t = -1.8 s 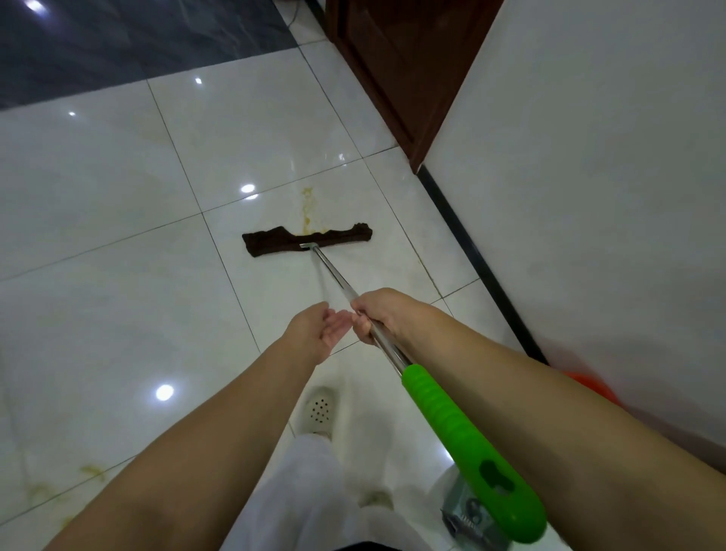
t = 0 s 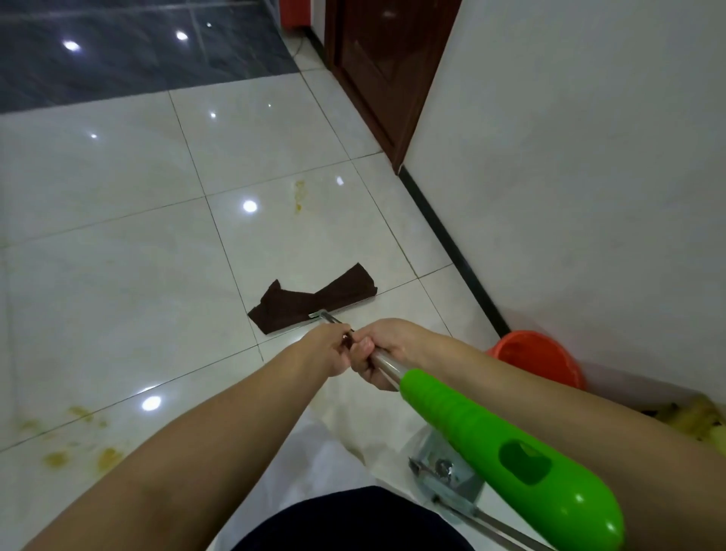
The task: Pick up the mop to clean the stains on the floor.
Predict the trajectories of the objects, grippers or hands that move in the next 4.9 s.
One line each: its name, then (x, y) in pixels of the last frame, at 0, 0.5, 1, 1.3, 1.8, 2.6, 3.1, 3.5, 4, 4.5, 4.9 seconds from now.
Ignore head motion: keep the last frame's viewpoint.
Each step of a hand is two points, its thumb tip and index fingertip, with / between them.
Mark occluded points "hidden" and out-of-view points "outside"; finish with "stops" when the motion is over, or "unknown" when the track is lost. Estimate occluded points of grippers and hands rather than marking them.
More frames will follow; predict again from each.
flat mop with green grip and brown cloth: (339, 326) (335, 274) (318, 199) (321, 179) (326, 175) (377, 250) (362, 223) (344, 152) (342, 105) (369, 85) (398, 91)
right hand: (356, 342)/(360, 336) (352, 289)/(355, 283) (344, 204)/(346, 200) (344, 188)/(345, 183) (334, 187)/(334, 180) (395, 274)/(399, 266) (368, 242)/(370, 232) (350, 160)/(352, 150) (350, 108)/(351, 99) (383, 91)/(386, 82) (422, 93)/(419, 88)

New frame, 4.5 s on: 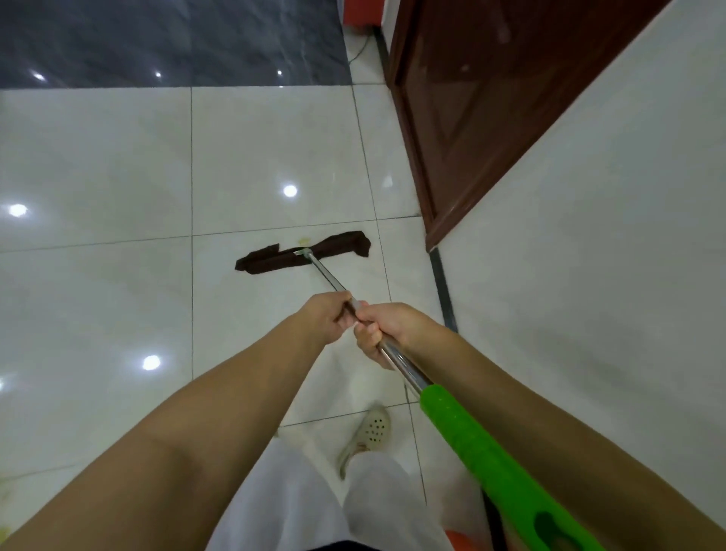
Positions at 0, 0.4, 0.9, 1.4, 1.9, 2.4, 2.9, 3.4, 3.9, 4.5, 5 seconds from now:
flat mop with green grip and brown cloth: (339, 287) (392, 298) (435, 328) (369, 252) (281, 168) (269, 93) (286, 34) (214, 18) (152, 44) (180, 27) outside
left hand: (350, 300)/(354, 302) (402, 311)/(411, 314) (455, 345)/(464, 347) (388, 268)/(396, 266) (300, 186)/(305, 179) (300, 115)/(303, 101) (315, 52)/(317, 34) (243, 22)/(238, 8) (175, 38)/(166, 21) (192, 43)/(187, 23) outside
right hand: (353, 319)/(356, 317) (423, 332)/(419, 325) (495, 372)/(481, 364) (419, 275)/(398, 272) (320, 182)/(309, 190) (316, 93)/(322, 76) (334, 6)/outside outside outside/(175, 19) outside outside

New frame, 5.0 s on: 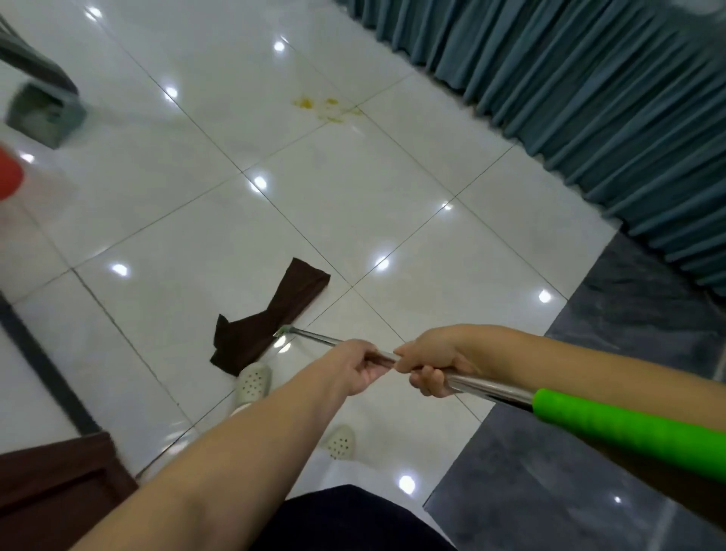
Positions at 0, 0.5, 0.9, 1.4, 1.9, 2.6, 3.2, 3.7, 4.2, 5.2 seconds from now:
flat mop with green grip and brown cloth: (335, 342) (239, 326) (126, 265) (36, 208) (60, 220) (297, 366) (330, 355) (297, 212) (304, 94) (395, 6)
left hand: (376, 353)/(383, 353) (275, 337)/(275, 337) (160, 279)/(149, 274) (57, 226)/(72, 227) (83, 250)/(73, 240) (309, 387)/(310, 391) (343, 370)/(344, 373) (317, 234)/(315, 230) (318, 119)/(317, 115) (396, 31)/(398, 21)
right hand: (401, 368)/(392, 365) (293, 354)/(285, 342) (157, 289)/(149, 285) (30, 222)/(16, 207) (64, 242)/(52, 235) (302, 398)/(301, 404) (339, 390)/(346, 395) (303, 222)/(301, 220) (309, 105)/(310, 101) (396, 12)/(397, 5)

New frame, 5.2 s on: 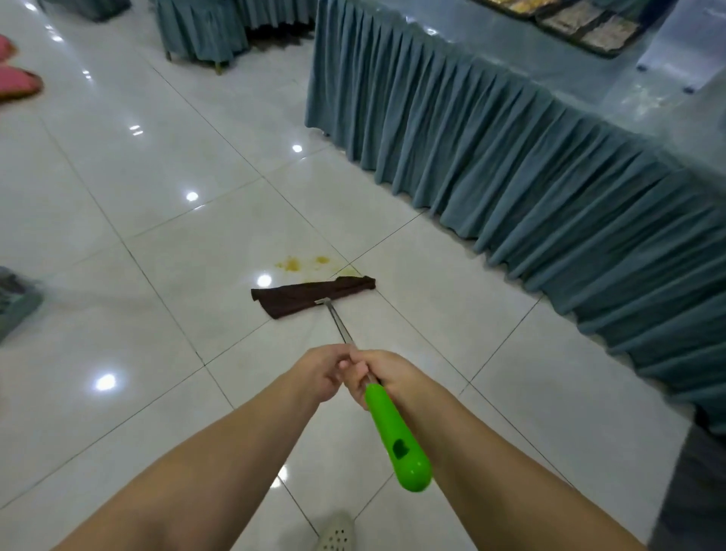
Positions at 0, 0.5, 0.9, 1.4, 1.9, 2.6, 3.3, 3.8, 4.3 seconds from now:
flat mop with green grip and brown cloth: (347, 339) (350, 279) (335, 206) (351, 174) (442, 185) (486, 195) (377, 145) (309, 130) (293, 143)
left hand: (354, 357)/(353, 358) (359, 294)/(360, 296) (343, 226)/(346, 226) (355, 197)/(358, 195) (443, 209)/(448, 203) (485, 221)/(486, 222) (383, 170)/(385, 164) (317, 153)/(318, 150) (299, 165)/(303, 163)
right hand: (346, 356)/(345, 361) (354, 287)/(358, 286) (337, 209)/(335, 207) (355, 182)/(356, 175) (462, 192)/(466, 185) (520, 191)/(530, 179) (404, 145)/(409, 129) (335, 133)/(331, 116) (317, 146)/(308, 132)

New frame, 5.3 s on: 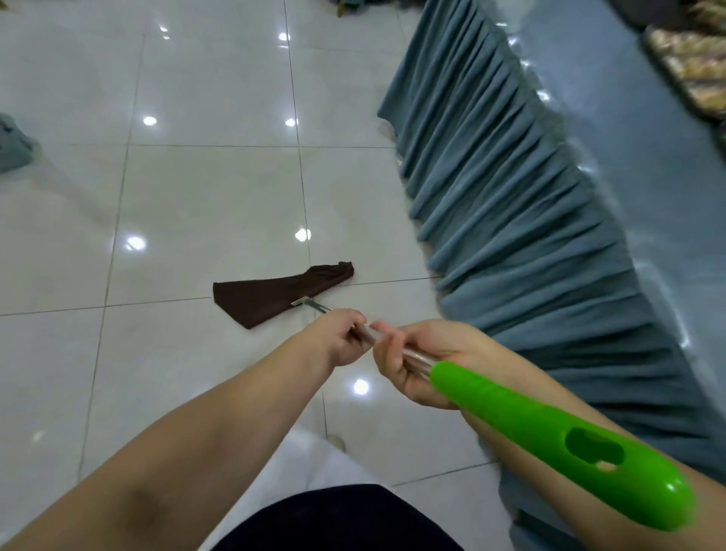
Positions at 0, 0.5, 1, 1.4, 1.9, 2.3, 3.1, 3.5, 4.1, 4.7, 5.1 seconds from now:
flat mop with green grip and brown cloth: (330, 312) (280, 313) (121, 223) (39, 156) (5, 148) (13, 185) (232, 334) (295, 373) (152, 478) outside outside
left hand: (361, 328)/(367, 324) (321, 330)/(322, 323) (180, 252)/(172, 243) (94, 179)/(88, 178) (54, 173)/(49, 169) (64, 206)/(59, 202) (264, 334)/(270, 339) (326, 375)/(331, 376) (210, 474)/(211, 481) outside outside
right hand: (377, 339)/(370, 327) (335, 350)/(343, 337) (146, 247)/(141, 225) (47, 165)/(39, 141) (15, 163)/outside (34, 200)/(17, 174) (280, 368)/(276, 342) (335, 422)/(339, 399) outside/(194, 506) outside outside

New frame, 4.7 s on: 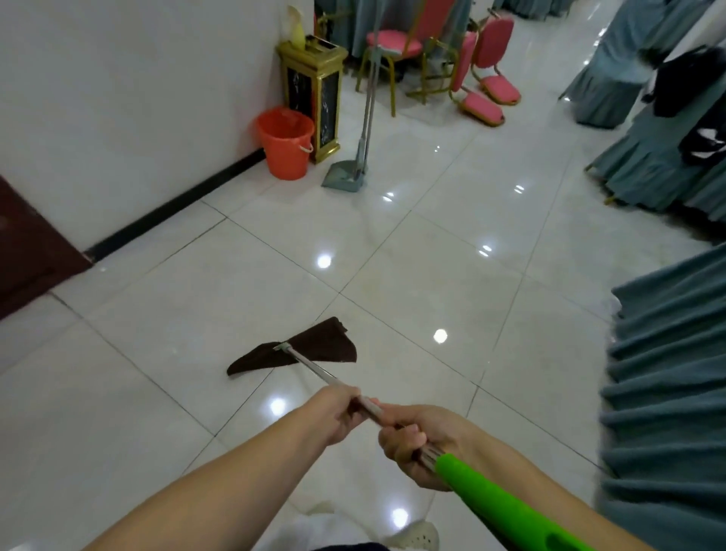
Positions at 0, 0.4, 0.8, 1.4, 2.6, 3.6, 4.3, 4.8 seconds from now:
flat mop with green grip and brown cloth: (332, 379) (331, 350) (408, 354) (493, 376) (304, 209) (220, 114) (110, 61) (95, 53)
left hand: (358, 394)/(365, 398) (357, 361)/(362, 364) (425, 367)/(432, 371) (499, 385)/(511, 387) (319, 225)/(321, 218) (233, 130)/(231, 121) (117, 83)/(117, 86) (99, 51)/(101, 52)
right hand: (375, 416)/(374, 402) (377, 388)/(369, 368) (463, 390)/(455, 372) (551, 409)/(533, 387) (322, 210)/(325, 204) (233, 114)/(231, 106) (100, 20)/(111, 37) outside

